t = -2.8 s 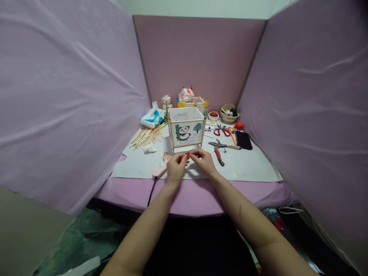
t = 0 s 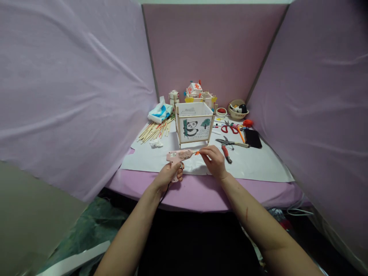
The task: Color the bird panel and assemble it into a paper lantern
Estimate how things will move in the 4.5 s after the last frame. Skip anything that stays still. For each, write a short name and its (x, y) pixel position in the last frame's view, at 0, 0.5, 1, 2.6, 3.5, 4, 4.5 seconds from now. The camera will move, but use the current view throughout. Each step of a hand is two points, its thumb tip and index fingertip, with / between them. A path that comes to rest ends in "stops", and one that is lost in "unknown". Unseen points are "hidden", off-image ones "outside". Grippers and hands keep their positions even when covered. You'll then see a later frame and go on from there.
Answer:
pink hot glue gun: (177, 158) (177, 157) (177, 158) hidden (142, 154) stops

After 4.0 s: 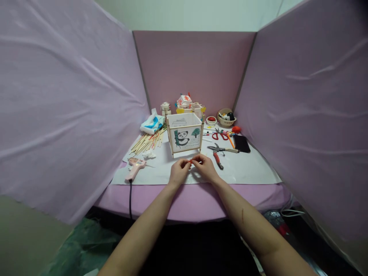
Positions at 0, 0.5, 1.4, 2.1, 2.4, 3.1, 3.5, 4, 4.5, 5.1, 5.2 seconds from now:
small orange paper flower: (191, 161) (192, 158) (212, 147) (210, 157) (210, 161) stops
red-handled pruning shears: (217, 154) (217, 154) (217, 154) (217, 154) (217, 154) (220, 151) (217, 144) (211, 139) stops
left hand: (190, 163)/(191, 164) (187, 162)/(187, 159) (183, 160)/(183, 158) (201, 159)/(198, 155) (198, 159)/(196, 156) (197, 157)/(194, 154) unknown
right hand: (193, 161)/(192, 162) (195, 158)/(194, 159) (215, 147)/(214, 147) (213, 156)/(210, 153) (226, 150)/(224, 147) (217, 158)/(218, 160) (213, 150)/(212, 152) (209, 143)/(212, 146) (200, 148)/(199, 140) (202, 143)/(199, 138) (201, 143)/(199, 138)

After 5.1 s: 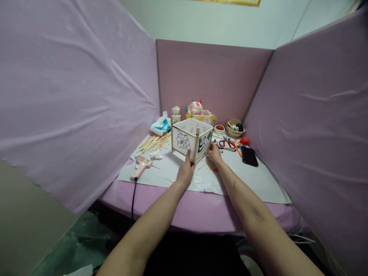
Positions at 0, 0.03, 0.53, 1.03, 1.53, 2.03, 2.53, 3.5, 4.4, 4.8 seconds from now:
left hand: (194, 166)/(189, 151) (194, 166)/(189, 151) (183, 160)/(180, 151) (178, 145)/(175, 142) (178, 154)/(174, 152) (178, 153)/(175, 151) (177, 153)/(174, 152) (178, 154)/(175, 152) (178, 152)/(175, 150) (177, 156)/(173, 147)
right hand: (209, 151)/(207, 145) (209, 150)/(207, 145) (211, 155)/(210, 146) (197, 157)/(197, 154) (204, 156)/(204, 149) (209, 160)/(205, 159) (206, 163)/(204, 163) (220, 156)/(219, 157) (226, 156)/(225, 157) (232, 148)/(231, 148)

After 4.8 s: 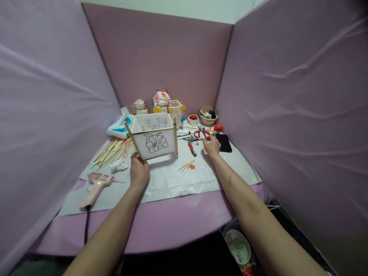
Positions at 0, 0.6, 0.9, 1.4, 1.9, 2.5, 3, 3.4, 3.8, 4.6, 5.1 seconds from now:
paper lantern with wooden frame: (154, 137) (152, 133) (150, 134) (148, 135) (148, 136) (152, 134) (153, 130) (148, 122) (148, 124) (152, 131) (149, 123)
white marker pen: hidden (188, 119) (188, 119) (188, 119) (189, 120) (193, 105) (171, 112) (161, 96) (161, 100) (158, 99) (163, 99)
left hand: (145, 162)/(139, 152) (147, 159)/(140, 156) (148, 161)/(141, 158) (145, 162)/(139, 162) (145, 162)/(139, 162) (145, 158)/(142, 158) (142, 151)/(141, 151) (135, 149)/(129, 139) (132, 149)/(127, 138) (134, 150)/(122, 133) (142, 137)/(143, 131)
right hand: (206, 139)/(205, 139) (192, 128)/(189, 128) (196, 124)/(194, 124) (196, 125)/(194, 126) (196, 126)/(194, 128) (192, 114)/(192, 114) (179, 130)/(181, 126) (171, 125)/(174, 119) (169, 126)/(171, 122) (169, 124)/(172, 119) (167, 120)/(169, 115)

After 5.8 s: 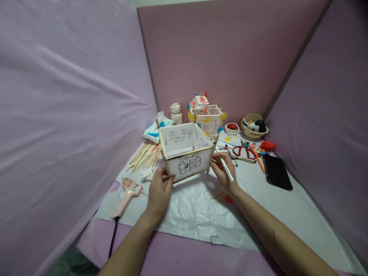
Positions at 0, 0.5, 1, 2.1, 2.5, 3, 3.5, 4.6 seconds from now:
paper lantern with wooden frame: (186, 151) (185, 158) (181, 166) (198, 178) stops
white marker pen: (226, 169) (239, 187) (232, 201) (242, 218) (244, 235) (240, 231) (239, 233) (235, 230)
right hand: (211, 162)/(215, 157) (230, 175)/(225, 169) (218, 187)/(214, 181) (232, 201)/(232, 190) (231, 211)/(233, 209) (228, 212)/(229, 210) (227, 212)/(228, 217) (223, 210)/(224, 217)

